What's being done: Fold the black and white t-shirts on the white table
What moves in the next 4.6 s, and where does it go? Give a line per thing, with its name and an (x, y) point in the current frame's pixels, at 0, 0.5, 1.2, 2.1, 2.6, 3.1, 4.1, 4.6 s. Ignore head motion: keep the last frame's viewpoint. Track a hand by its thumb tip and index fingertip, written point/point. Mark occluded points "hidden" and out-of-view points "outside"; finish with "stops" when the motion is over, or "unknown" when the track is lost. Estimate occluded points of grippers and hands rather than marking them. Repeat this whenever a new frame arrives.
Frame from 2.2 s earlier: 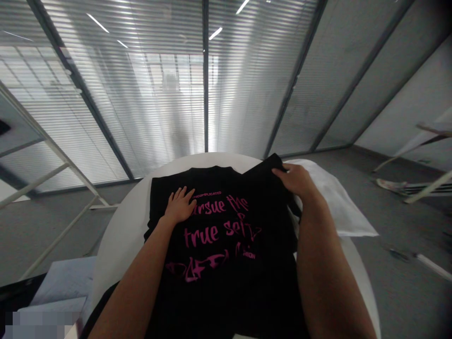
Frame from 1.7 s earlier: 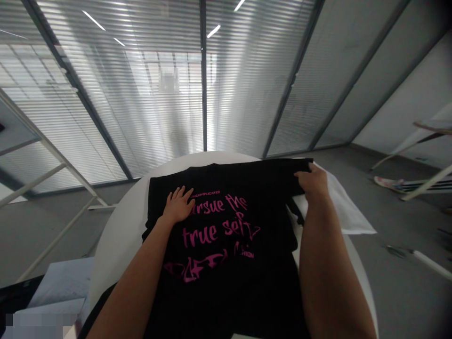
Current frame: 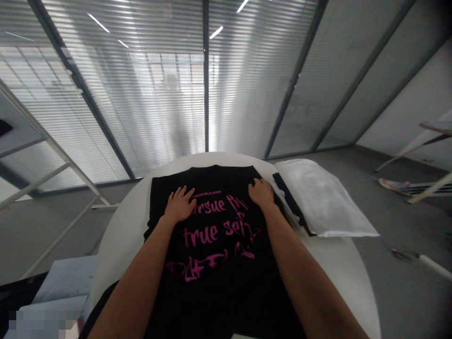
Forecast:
black t-shirt with pink lettering: (211, 242) (212, 242) (212, 242) (208, 245) (207, 245) (205, 245) (194, 246) (193, 245)
right hand: (251, 185)/(254, 180) (266, 187)/(264, 185) (260, 183)/(251, 179) (205, 222)/(190, 221) (214, 225)/(206, 225) (203, 225)/(196, 228) (178, 244)/(171, 236) (180, 255)/(171, 241)

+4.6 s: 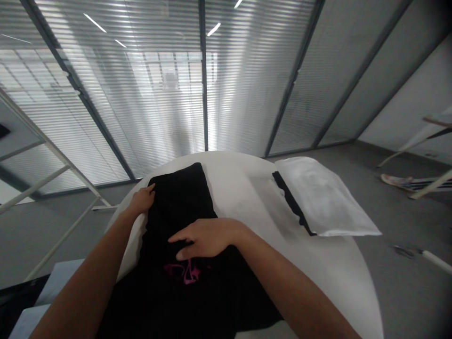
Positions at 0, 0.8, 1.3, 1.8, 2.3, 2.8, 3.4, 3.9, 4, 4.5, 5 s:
black t-shirt with pink lettering: (192, 247) (202, 241) (220, 220) (217, 220) (218, 206) (219, 207) (218, 190) (223, 193) (223, 194) (223, 203) (226, 205)
left hand: (154, 192)/(154, 184) (175, 186)/(175, 175) (206, 190)/(202, 179) (200, 198)/(201, 188) (202, 190)/(203, 180) (203, 215)/(206, 208) (203, 196)/(201, 187) (201, 215)/(198, 203) (198, 215)/(197, 203) (186, 216)/(188, 207) (211, 230)/(213, 214)
right hand: (177, 259)/(169, 244) (227, 197)/(220, 194) (239, 187)/(241, 178) (234, 203)/(235, 189) (236, 186)/(235, 179) (237, 222)/(234, 202) (240, 192)/(237, 180) (241, 223)/(227, 211) (242, 223)/(231, 214) (266, 214)/(256, 210) (258, 235)/(238, 217)

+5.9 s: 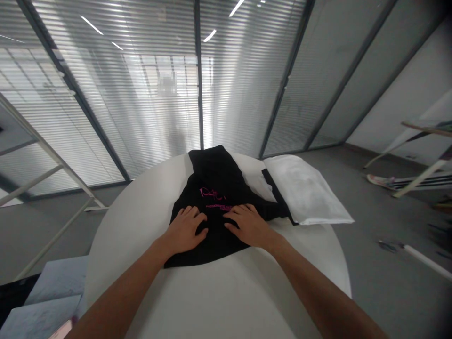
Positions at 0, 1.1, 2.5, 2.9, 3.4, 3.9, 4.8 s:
left hand: (206, 229)/(206, 223) (211, 222)/(214, 201) (181, 194)/(178, 187) (193, 207)/(192, 190) (197, 211)/(196, 197) (178, 202)/(182, 193) (172, 241)/(170, 245)
right hand: (227, 222)/(223, 216) (223, 215)/(219, 207) (238, 208)/(233, 199) (234, 207)/(234, 211) (231, 207)/(234, 214) (223, 221)/(223, 212) (245, 250)/(224, 236)

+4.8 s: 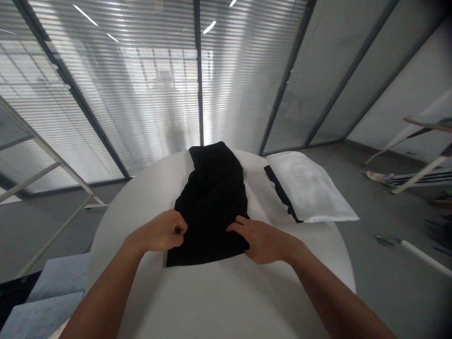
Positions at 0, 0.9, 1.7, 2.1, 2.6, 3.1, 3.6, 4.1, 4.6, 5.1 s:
black t-shirt with pink lettering: (213, 200) (214, 199) (218, 200) (216, 201) (217, 203) (213, 203) (215, 205) (215, 212) (215, 214) (216, 221)
left hand: (175, 240)/(173, 244) (187, 219)/(181, 220) unknown
right hand: (250, 248)/(228, 235) (253, 248)/(227, 233) (262, 268)/(248, 256) (252, 260)/(244, 252) (245, 223)/(248, 217) (245, 244)/(227, 209) (248, 231)/(243, 223) (252, 240)/(241, 221) (251, 225)/(246, 217) (252, 227)/(245, 221)

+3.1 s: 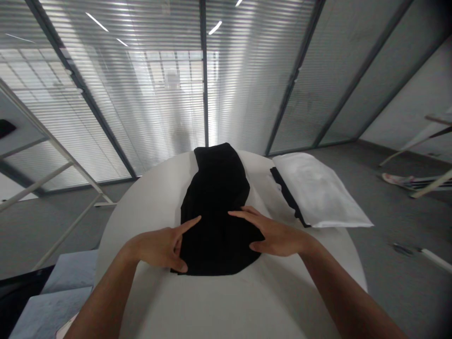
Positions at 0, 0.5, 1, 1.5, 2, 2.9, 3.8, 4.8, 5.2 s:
black t-shirt with pink lettering: (218, 205) (219, 207) (219, 214) (219, 216) (220, 224) (221, 232) (220, 240) (220, 248) (220, 251)
left hand: (185, 270)/(197, 218) (176, 260)/(196, 253) (187, 238)/(188, 220) (190, 234)/(189, 216) (190, 233)/(191, 216) (188, 215)/(191, 209) (188, 218)/(195, 207) (189, 215)/(193, 209) (185, 221)/(192, 219)
right hand: (249, 248)/(231, 211) (253, 234)/(248, 227) (257, 244)/(245, 224) (255, 229)/(251, 220) (257, 230)/(249, 225) (257, 216)/(255, 212) (256, 216)/(253, 209) (251, 213)/(249, 206) (254, 216)/(250, 215)

